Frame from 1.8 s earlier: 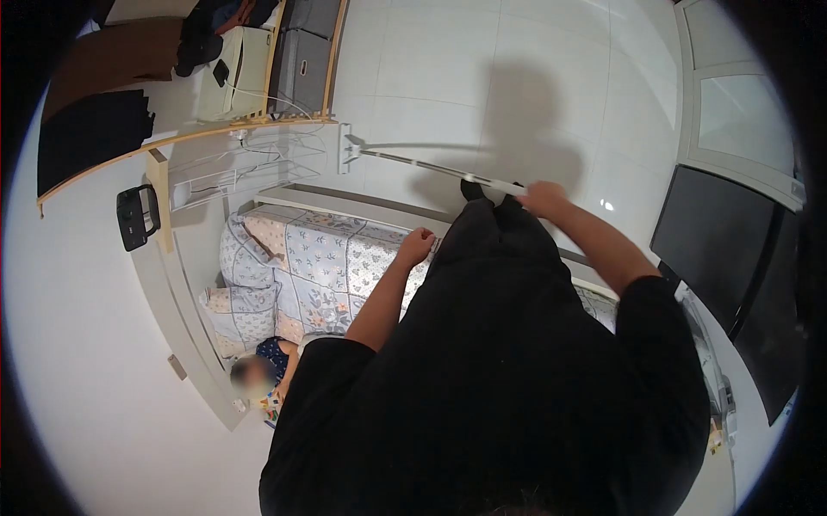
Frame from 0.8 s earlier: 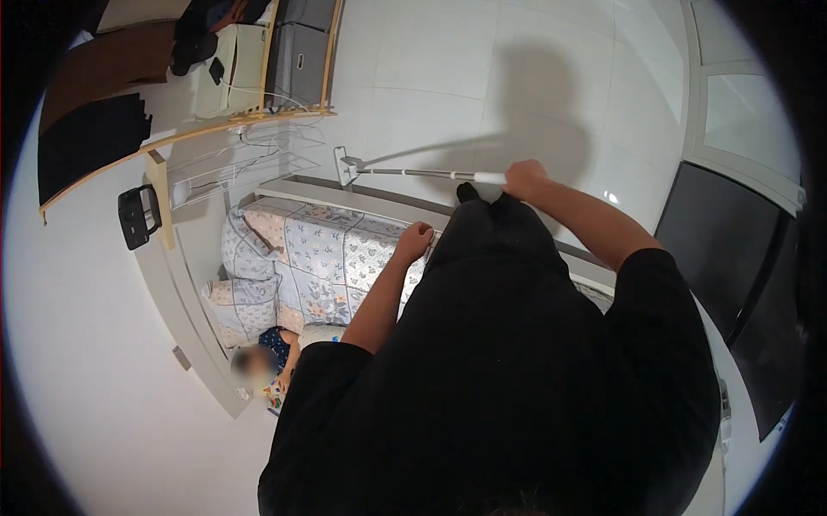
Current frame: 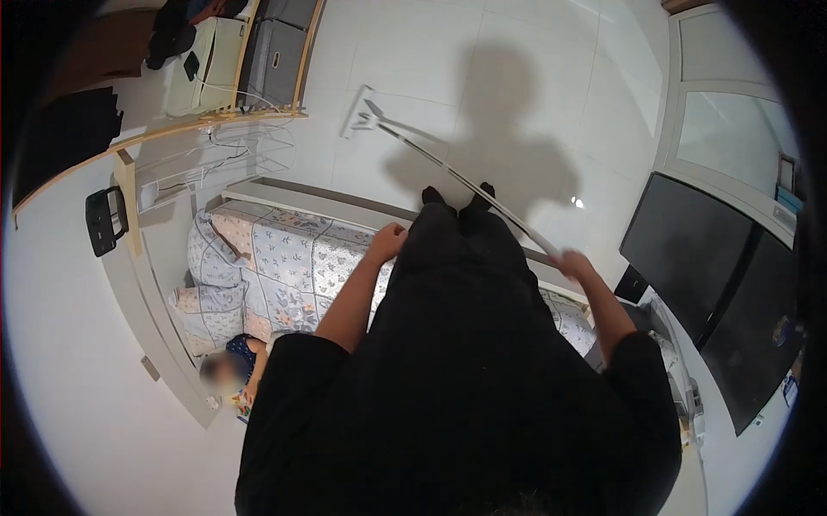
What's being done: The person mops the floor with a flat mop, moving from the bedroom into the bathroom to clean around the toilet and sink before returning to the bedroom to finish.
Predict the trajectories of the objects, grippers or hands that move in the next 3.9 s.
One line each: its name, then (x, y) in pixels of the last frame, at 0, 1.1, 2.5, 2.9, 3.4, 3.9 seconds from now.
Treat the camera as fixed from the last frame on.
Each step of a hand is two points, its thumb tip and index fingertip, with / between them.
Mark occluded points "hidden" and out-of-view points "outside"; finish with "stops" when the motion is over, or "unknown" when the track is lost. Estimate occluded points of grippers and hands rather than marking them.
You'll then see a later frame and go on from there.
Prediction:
white flat mop with metal pole: (443, 164) (429, 77) outside (467, 120) outside (466, 91)
left hand: (406, 231)/(402, 230) (367, 202)/(365, 204) (308, 176)/(311, 181) (328, 142)/(332, 145) (312, 174)/(313, 180) (331, 148)/(333, 152)
right hand: (550, 258)/(564, 263) (509, 182)/(514, 182) (431, 42)/(446, 52) (528, 302)/(542, 307) (420, 25)/(431, 23) (529, 245)/(544, 237)

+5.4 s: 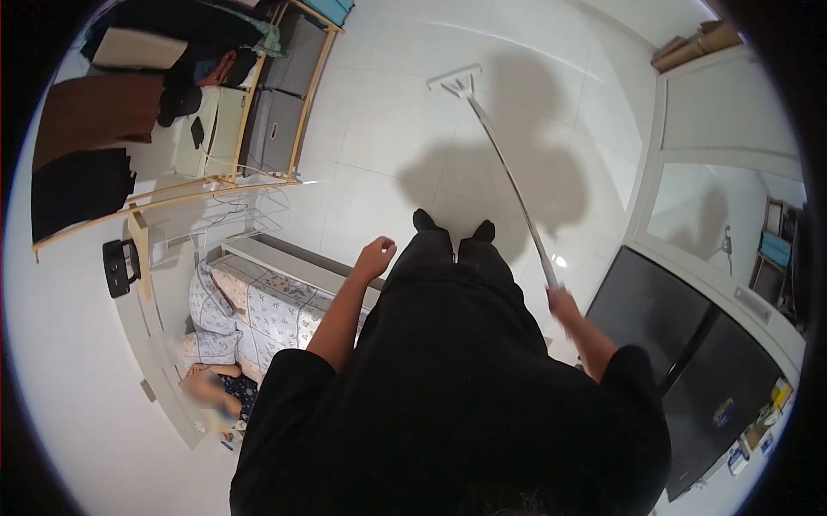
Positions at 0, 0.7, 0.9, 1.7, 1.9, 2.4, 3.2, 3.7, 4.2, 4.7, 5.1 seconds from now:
white flat mop with metal pole: (504, 163) (508, 198) (504, 191) (486, 155) (487, 155) (364, 69) (476, 123) (455, 111) (503, 149) (377, 86) (390, 97)
left hand: (393, 247)/(390, 245) (392, 268)/(390, 269) (389, 260)/(390, 261) (373, 236)/(377, 239) (370, 242)/(374, 247) (389, 239)/(388, 242) (445, 257)/(441, 260) (449, 300)/(446, 302) (452, 258)/(447, 258) (428, 285)/(429, 288) (396, 257)/(397, 261)
right hand: (547, 289)/(554, 294) (582, 321)/(590, 321) (580, 306)/(590, 309) (609, 273)/(623, 270) (615, 269)/(629, 268) (451, 106)/(461, 105) (581, 201)/(588, 201) (556, 172)/(556, 161) (610, 232)/(614, 222) (491, 147)/(489, 148) (489, 164)/(491, 169)

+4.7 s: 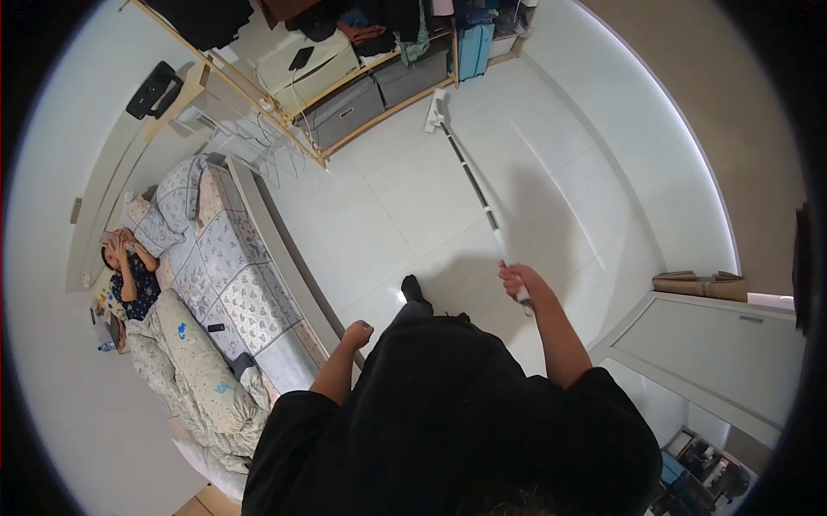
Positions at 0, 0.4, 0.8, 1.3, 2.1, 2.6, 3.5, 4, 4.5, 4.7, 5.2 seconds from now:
white flat mop with metal pole: (467, 165) (463, 177) (495, 262) (481, 173) (551, 267) (501, 154) (563, 154) (557, 189) (564, 160) (568, 95) (620, 215)
left hand: (372, 328)/(369, 331) (366, 289)/(363, 293) (387, 268)/(384, 271) (361, 295)/(359, 300) (458, 299)/(453, 302) (449, 314)/(443, 318) (472, 261)/(466, 264) (462, 194)/(458, 200) (459, 206)/(455, 212) (468, 214)/(463, 219) (527, 249)/(518, 252)
right hand: (502, 268)/(500, 267) (489, 277)/(488, 281) (537, 398)/(545, 404) (521, 267)/(528, 286) (617, 367)/(623, 370) (557, 219)/(561, 226) (581, 226)/(583, 248) (602, 294)/(605, 299) (603, 250)/(607, 267) (597, 149)/(596, 158) (660, 307)/(659, 302)

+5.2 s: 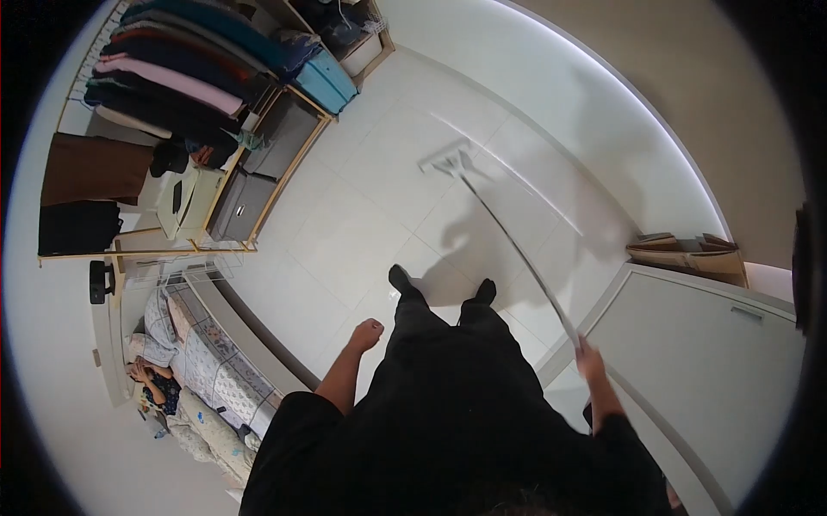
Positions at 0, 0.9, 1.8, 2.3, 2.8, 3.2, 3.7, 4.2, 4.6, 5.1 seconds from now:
white flat mop with metal pole: (508, 236) (506, 193) (442, 73) (517, 147) (481, 85) (603, 204) (519, 112) (519, 194) (397, 162) (441, 204)
left hand: (381, 327)/(379, 328) (405, 324)/(402, 326) (409, 272)/(409, 277) (429, 248)/(430, 253) (458, 257)/(457, 260) (496, 263)/(493, 267) (562, 203)/(557, 171) (598, 274)/(592, 270) (452, 218)/(450, 215) (525, 278)/(523, 273)
right hand: (578, 348)/(581, 336) (566, 287)/(568, 272) (518, 107)/(518, 103) (637, 238)/(634, 223) (561, 138)/(557, 133) (707, 285)/(703, 267) (574, 194)/(563, 173) (628, 290)/(616, 261) (466, 246)/(466, 223) (560, 310)/(554, 279)

